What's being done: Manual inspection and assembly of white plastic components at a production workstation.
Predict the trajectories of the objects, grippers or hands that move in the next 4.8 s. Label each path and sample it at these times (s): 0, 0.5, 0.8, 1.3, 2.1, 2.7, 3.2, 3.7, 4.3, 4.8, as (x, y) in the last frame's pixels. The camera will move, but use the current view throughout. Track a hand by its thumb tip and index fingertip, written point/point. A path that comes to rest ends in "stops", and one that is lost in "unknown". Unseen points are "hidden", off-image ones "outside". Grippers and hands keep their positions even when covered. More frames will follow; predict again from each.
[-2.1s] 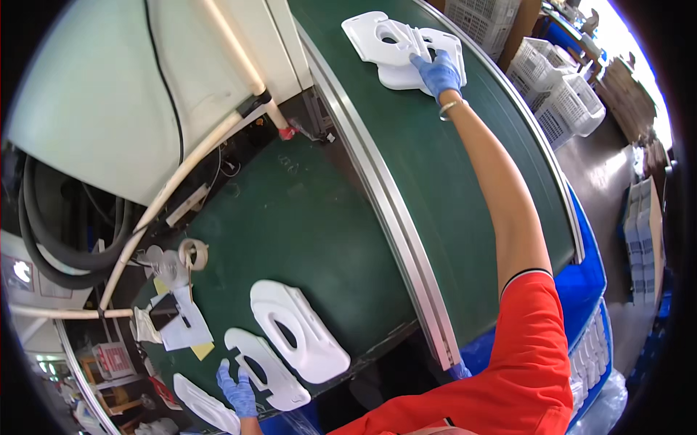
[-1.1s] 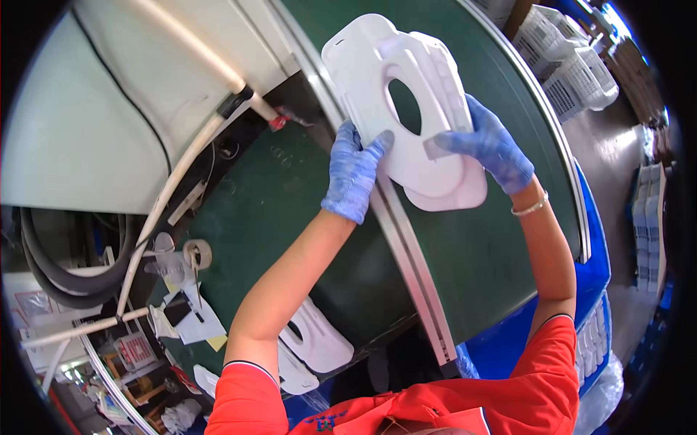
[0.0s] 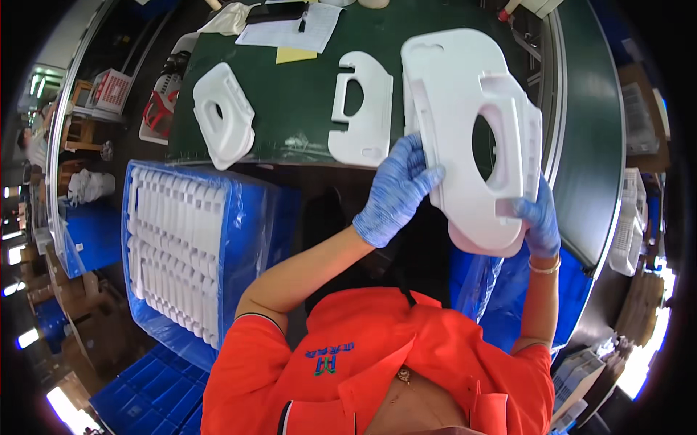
white plastic cover panel with oval hole: (468, 141) (466, 229) (460, 218) (461, 164) (425, 117) (457, 117) (455, 138) (489, 175) (478, 227) (460, 257)
white plastic cover panel with oval hole: (365, 109) (365, 109) (365, 109) (365, 109) (365, 109) (365, 109) (349, 111) (354, 119) (380, 182) (375, 217)
white plastic handle piece with oval hole: (488, 223) (459, 323) (457, 312) (499, 233) (490, 96) (494, 91) stops
mirrored white plastic cover panel: (528, 147) (522, 237) (514, 227) (515, 176) (511, 75) (515, 88) (515, 88) hidden hidden hidden
left hand: (443, 172)/(434, 141) (436, 252)/(434, 224) (429, 243)/(424, 215) (429, 186)/(423, 165) (406, 130)/(398, 117) (432, 145)/(432, 143) (342, 109)/(321, 103) (332, 117)/(328, 106) (349, 173)/(350, 149) (358, 208)/(359, 177)
right hand: (517, 203)/(513, 154) (493, 292)/(507, 241) (487, 280)/(500, 229) (493, 228)/(507, 175) (501, 85)/(508, 79) (503, 163)/(495, 142) (515, 156)/(507, 142) (517, 172)/(494, 153) (506, 232)/(491, 203) (499, 244)/(480, 220)

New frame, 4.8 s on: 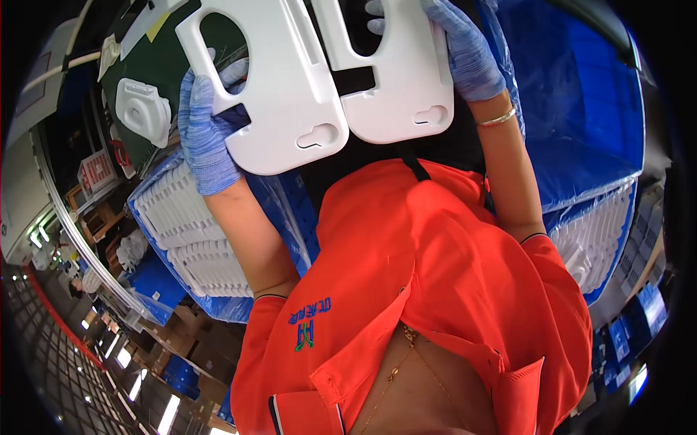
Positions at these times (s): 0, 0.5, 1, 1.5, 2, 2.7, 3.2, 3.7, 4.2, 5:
white plastic cover panel with oval hole: (397, 43) (400, 44) (393, 27) (392, 27) (391, 30) (392, 31) (391, 38) stops
white plastic cover panel with oval hole: (267, 74) (279, 78) (263, 55) (267, 53) (266, 56) (265, 57) (267, 64) (262, 70) stops
left hand: (200, 80)/(208, 56) (213, 82)/(220, 57) (207, 94)/(216, 63) (214, 91)/(215, 63) (210, 97)/(211, 65) (208, 100)/(211, 67) (204, 98)/(211, 66) (201, 102)/(207, 71) stops
right hand: outside (430, 5)/(392, 2) (436, 9)/(396, 0) (434, 11)/(398, 2) (433, 15)/(398, 3) (432, 12)/(395, 4) (433, 13)/(391, 2) (434, 15)/(391, 2) (436, 13)/(392, 2) (429, 12)/(382, 8)

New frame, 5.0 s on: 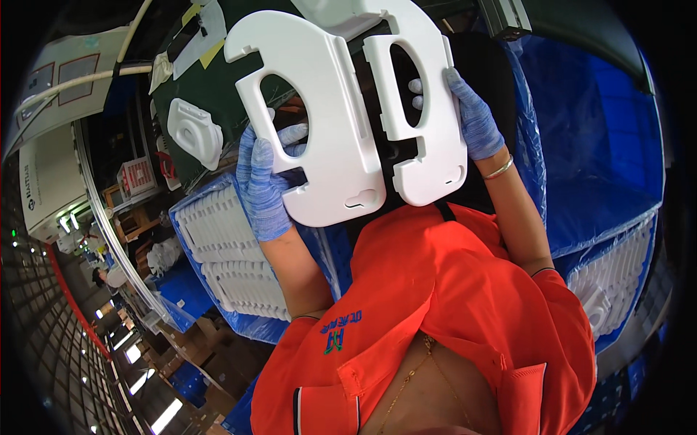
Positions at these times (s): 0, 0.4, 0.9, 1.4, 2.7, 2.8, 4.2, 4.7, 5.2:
white plastic cover panel with oval hole: (428, 98) (420, 96) (429, 88) (422, 95) (433, 98) (433, 98) (425, 106) (416, 112) (415, 119)
white plastic cover panel with oval hole: (314, 117) (308, 122) (313, 118) (308, 126) (323, 126) (323, 127) (323, 130) (318, 135) (319, 137)
left hand: (262, 144)/(267, 114) (258, 142)/(263, 116) (266, 142)/(271, 114) (246, 155)/(272, 118) (249, 148)/(288, 111) (250, 148)/(289, 111) (254, 145)/(289, 114) stops
right hand: (457, 72)/(417, 65) (469, 67)/(416, 64) (472, 68)/(424, 63) (473, 67)/(416, 66) (470, 71)/(421, 69) (471, 71)/(422, 68) (463, 74)/(419, 73) (456, 66)/(410, 70) (453, 73)/(409, 74)

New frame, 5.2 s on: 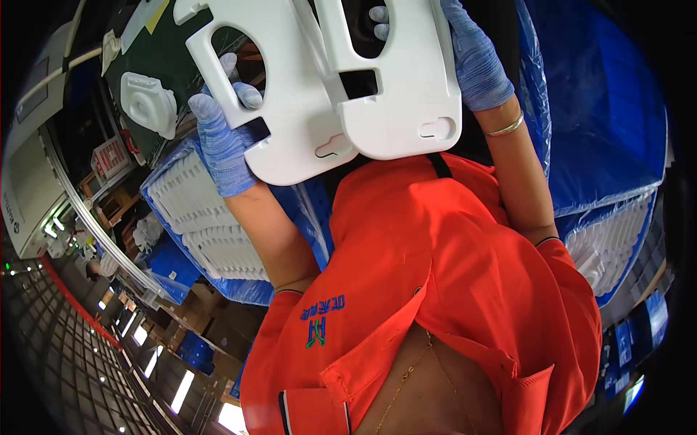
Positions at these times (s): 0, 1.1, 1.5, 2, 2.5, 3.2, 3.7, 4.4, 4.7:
white plastic cover panel with oval hole: (397, 54) (386, 32) (422, 38) (403, 40) (378, 57) (317, 26) (272, 14) outside (187, 7)
white plastic cover panel with oval hole: (276, 85) (282, 67) (281, 65) (272, 71) (313, 84) (295, 72) (289, 58) (216, 33) (196, 39)
left hand: (190, 108)/(232, 64) (232, 93)/(244, 62) (228, 92)/(239, 63) (218, 92)/(232, 63) (307, 67)/(294, 43) (287, 55)/(273, 36) (284, 61)/(276, 48) (197, 29)/(205, 28) (179, 43)/(187, 43)
right hand: (448, 0)/(389, 1) (417, 14)/(393, 19) (445, 13)/(423, 18) (442, 12)/(414, 15) (399, 4)/(379, 9) (356, 103)/(394, 11) (351, 57)/(366, 27) outside unknown

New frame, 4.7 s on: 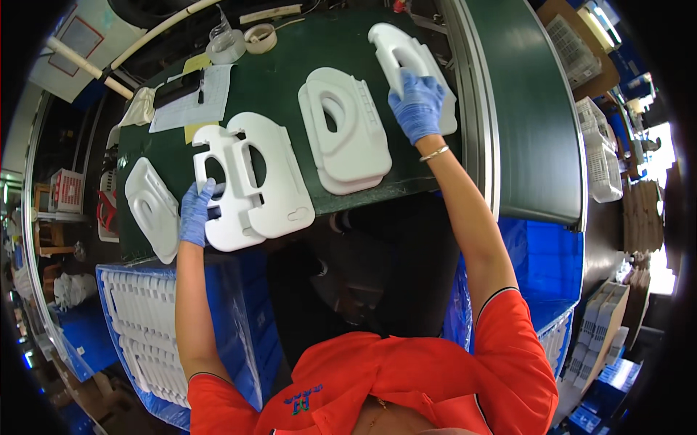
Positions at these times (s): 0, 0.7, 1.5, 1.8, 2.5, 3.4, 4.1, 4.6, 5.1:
white plastic cover panel with oval hole: (272, 174) (272, 174) (272, 174) (272, 174) (272, 174) (272, 174) (264, 183) (274, 189) (291, 174)
white plastic cover panel with oval hole: (227, 188) (201, 196) (207, 197) (207, 197) (207, 197) (207, 197) (207, 197) (207, 197) (212, 184)
white plastic handle piece with oval hole: (408, 71) (351, 118) stops
mirrored white plastic cover panel: (442, 100) (426, 85) (291, 208) (325, 277) (367, 298) (384, 236) (376, 235) (381, 243) (383, 239)
left hand: (211, 180)/(214, 181) (185, 187)/(186, 188) (201, 206)/(231, 175) (269, 276)/(272, 232) (309, 328)/(308, 279) (232, 183)/(218, 177) (241, 175)/(237, 167) (242, 187)/(242, 175) (199, 182)/(186, 179)
right hand: (391, 94)/(401, 74) (392, 79)/(403, 73) (369, 193)/(356, 177) (414, 214)/(408, 185) (405, 262)/(376, 246) (418, 237)/(403, 228) (412, 239)/(394, 230) (421, 243)/(400, 229) (421, 238)/(403, 227)

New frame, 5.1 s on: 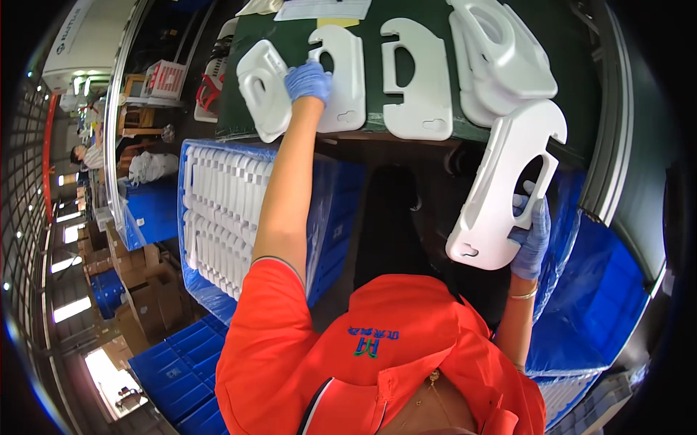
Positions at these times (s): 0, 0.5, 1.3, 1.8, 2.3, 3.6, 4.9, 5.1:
white plastic cover panel with oval hole: (339, 78) (349, 76) (399, 160) (400, 168) (392, 170) (391, 171) (402, 182) (376, 200)
mirrored white plastic cover panel: (509, 185) (507, 185) (511, 206) (505, 209) (496, 215) (554, 251) (539, 244) (536, 245)
left hand: (326, 72)/(311, 67) (313, 69)/(309, 57) (352, 172)/(344, 131) (355, 177)/(350, 133) (352, 171)/(350, 132) (353, 170)/(353, 135) (359, 162)/(376, 146) (385, 179)/(424, 175)
right hand: (543, 201)/(527, 185) (542, 206)/(527, 186) (550, 235)/(532, 204) (547, 241)/(528, 206) (549, 235)/(524, 201) (541, 222)/(520, 227) (533, 220)/(517, 227) (531, 224)/(513, 227)

